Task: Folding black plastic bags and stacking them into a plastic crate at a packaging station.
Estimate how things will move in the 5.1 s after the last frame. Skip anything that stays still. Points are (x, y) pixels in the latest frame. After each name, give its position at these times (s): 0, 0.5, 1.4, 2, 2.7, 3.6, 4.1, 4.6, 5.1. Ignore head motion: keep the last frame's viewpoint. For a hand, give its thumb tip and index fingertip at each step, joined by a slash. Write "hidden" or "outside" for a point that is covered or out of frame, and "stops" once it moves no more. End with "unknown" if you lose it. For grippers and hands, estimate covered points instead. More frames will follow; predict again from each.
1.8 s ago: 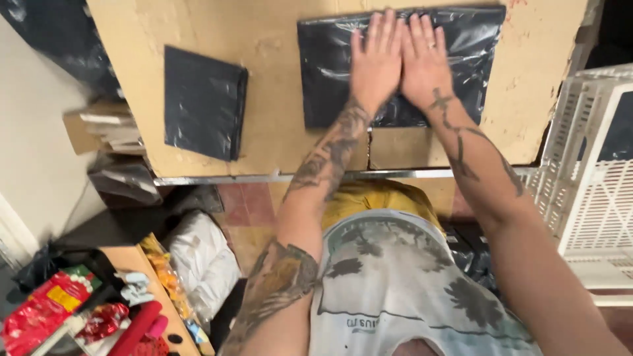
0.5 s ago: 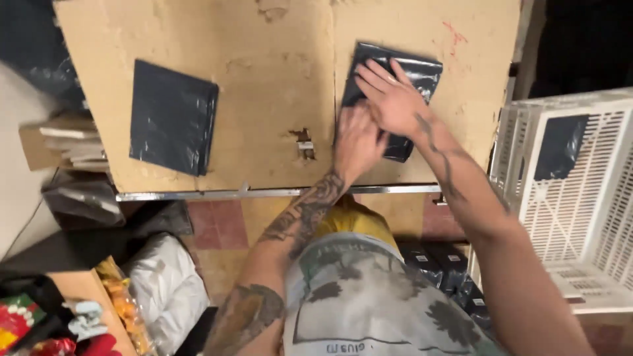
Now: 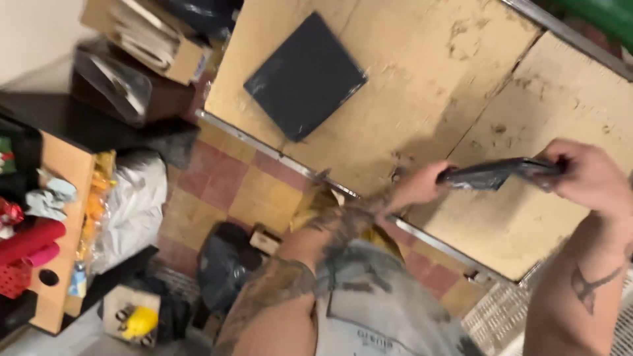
black plastic bag: (500, 173) (302, 82) (362, 129) (366, 125) (529, 272) (547, 255) (584, 281) stops
left hand: (448, 182)/(453, 160) (253, 86)/(249, 82) (366, 115)/(372, 83) (362, 111)/(363, 70) (492, 213)/(500, 203) (411, 189)/(414, 165) (366, 135)/(360, 117) (315, 105)/(309, 70) (320, 108)/(314, 72)
right hand: (533, 173)/(542, 170) (331, 68)/(346, 57) (369, 120)/(389, 89) (373, 123)/(412, 103) (582, 320)/(596, 309) (573, 268)/(586, 275) (539, 241)/(550, 236) (457, 207)/(520, 187) (469, 187)/(514, 183)

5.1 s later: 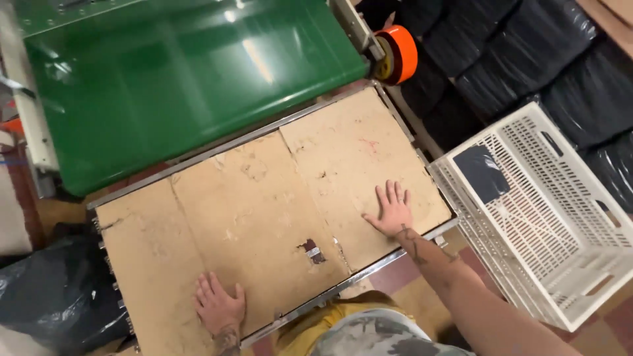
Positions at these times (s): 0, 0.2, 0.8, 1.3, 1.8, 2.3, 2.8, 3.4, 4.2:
black plastic bag: hidden hidden hidden hidden hidden hidden (289, 76) (365, 161) (356, 165)
black plastic bag: hidden hidden hidden hidden hidden (155, 100) (168, 134) (208, 218) (208, 218)
left hand: (237, 284)/(210, 271) (238, 281)/(213, 267) (239, 283)/(213, 270) (237, 282)/(211, 269) (218, 199)/(214, 199) (201, 167)/(198, 162) (172, 170)/(174, 178) (296, 237)/(297, 241) (402, 263)/(399, 260)
right hand: (363, 214)/(378, 185) (368, 211)/(382, 185) (369, 210)/(382, 185) (370, 212)/(382, 187) (323, 146)/(327, 148) (308, 109)/(301, 117) (315, 96)/(306, 98) (419, 226)/(411, 220) (403, 252)/(404, 251)

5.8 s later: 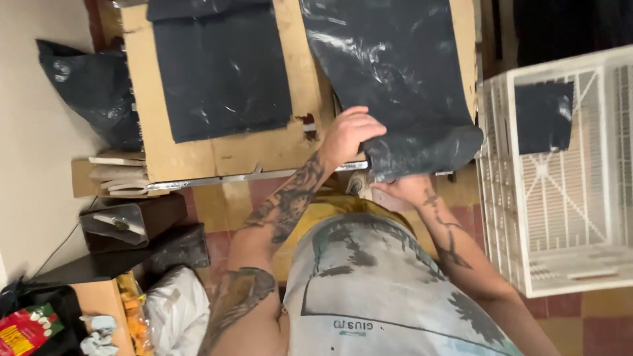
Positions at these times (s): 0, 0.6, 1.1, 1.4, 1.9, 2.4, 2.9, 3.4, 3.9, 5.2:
black plastic bag: (401, 79) (346, 113) (362, 76) (377, 68) (370, 91) (375, 90) (378, 84) (396, 91) (392, 96) (397, 91)
black plastic bag: (220, 59) (220, 59) (220, 59) (220, 59) (220, 59) (220, 59) (220, 59) (220, 59) (220, 59) (187, 19)
left hand: (377, 132)/(387, 133) (230, 147)/(258, 108) (303, 39)/(284, 26) (320, 31)/(319, 24) (308, 76)/(310, 81) (347, 90)/(333, 66) (327, 105)/(323, 112) (408, 136)/(412, 126) (399, 152)/(410, 137) (204, 120)/(173, 114)
right hand: (364, 176)/(394, 173) (471, 106)/(468, 102) (406, 42)/(424, 36) (425, 24)/(432, 15) (430, 102)/(417, 93) (386, 75)/(405, 51) (341, 64)/(364, 47) (410, 138)/(411, 126) (362, 84)/(368, 50) (281, 105)/(288, 101)

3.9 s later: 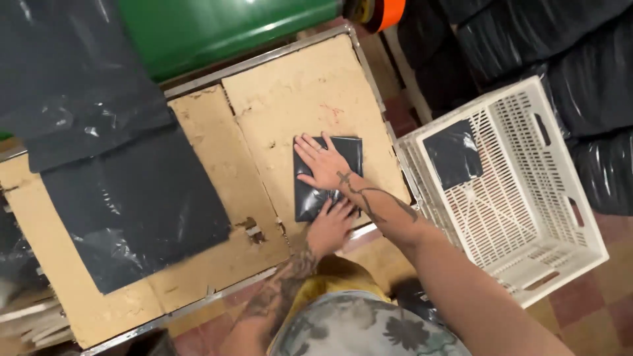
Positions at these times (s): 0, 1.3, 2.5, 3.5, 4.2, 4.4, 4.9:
black plastic bag: (104, 143) (81, 175) outside (145, 202) (169, 211) (169, 208) (160, 212)
left hand: (353, 231)/(358, 214) (137, 265)/(96, 271) outside (96, 218)/(95, 220) (136, 210)/(105, 207) (162, 238)/(106, 243) (204, 245)/(199, 236)
right hand: (297, 179)/(293, 146) (221, 220)/(227, 211) (264, 303)/(264, 275) (225, 169)/(214, 147) (195, 180)/(205, 159) (142, 199)/(150, 175) (221, 252)/(220, 241)

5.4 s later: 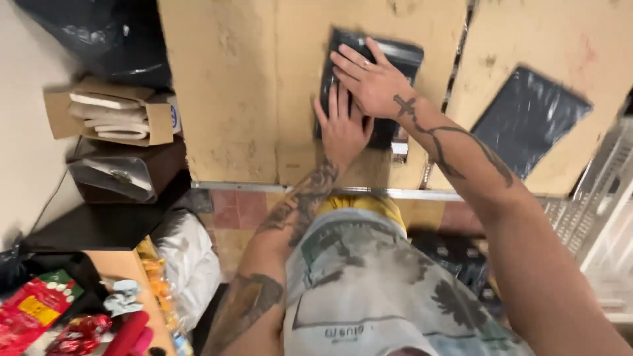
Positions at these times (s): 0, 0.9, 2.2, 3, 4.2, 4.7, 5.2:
black plastic bag: (371, 87) (482, 162) (494, 140) (493, 127) outside (616, 166) (607, 157)
left hand: (368, 118)/(357, 99) (407, 156)/(414, 138) (460, 130)/(454, 123) (489, 148)/(472, 119) outside outside outside
right hand: (351, 88)/(335, 69) (519, 165)/(548, 166) (530, 143)/(536, 134) (504, 139)/(530, 96) outside outside outside

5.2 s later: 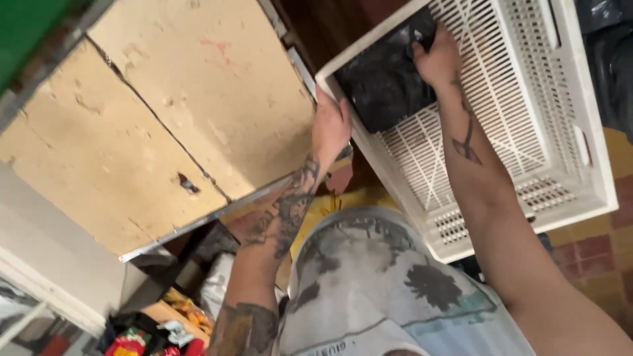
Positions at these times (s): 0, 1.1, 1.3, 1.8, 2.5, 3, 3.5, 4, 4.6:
black plastic bag: (386, 74) (385, 87) (385, 87) (385, 87) (385, 87) hidden hidden hidden hidden
black plastic bag: hidden hidden hidden (2, 70) (35, 173) (159, 202) (146, 207) (149, 203) (108, 225)
left hand: (342, 97)/(316, 79) (180, 169)/(177, 163) (100, 119)/(105, 112) (31, 126)/(48, 93) (2, 197)/(21, 179) (176, 239)/(182, 224) (173, 239)/(178, 222) (170, 236)/(183, 223) (173, 215)/(169, 210)
right hand: (413, 39)/(434, 15) (215, 135)/(221, 120) (135, 50)/(145, 54) (19, 15)/(61, 24) (195, 202)/(199, 196) (160, 211)/(146, 189) (114, 231)/(134, 211) (168, 228)/(168, 230) (82, 327)/(99, 305)

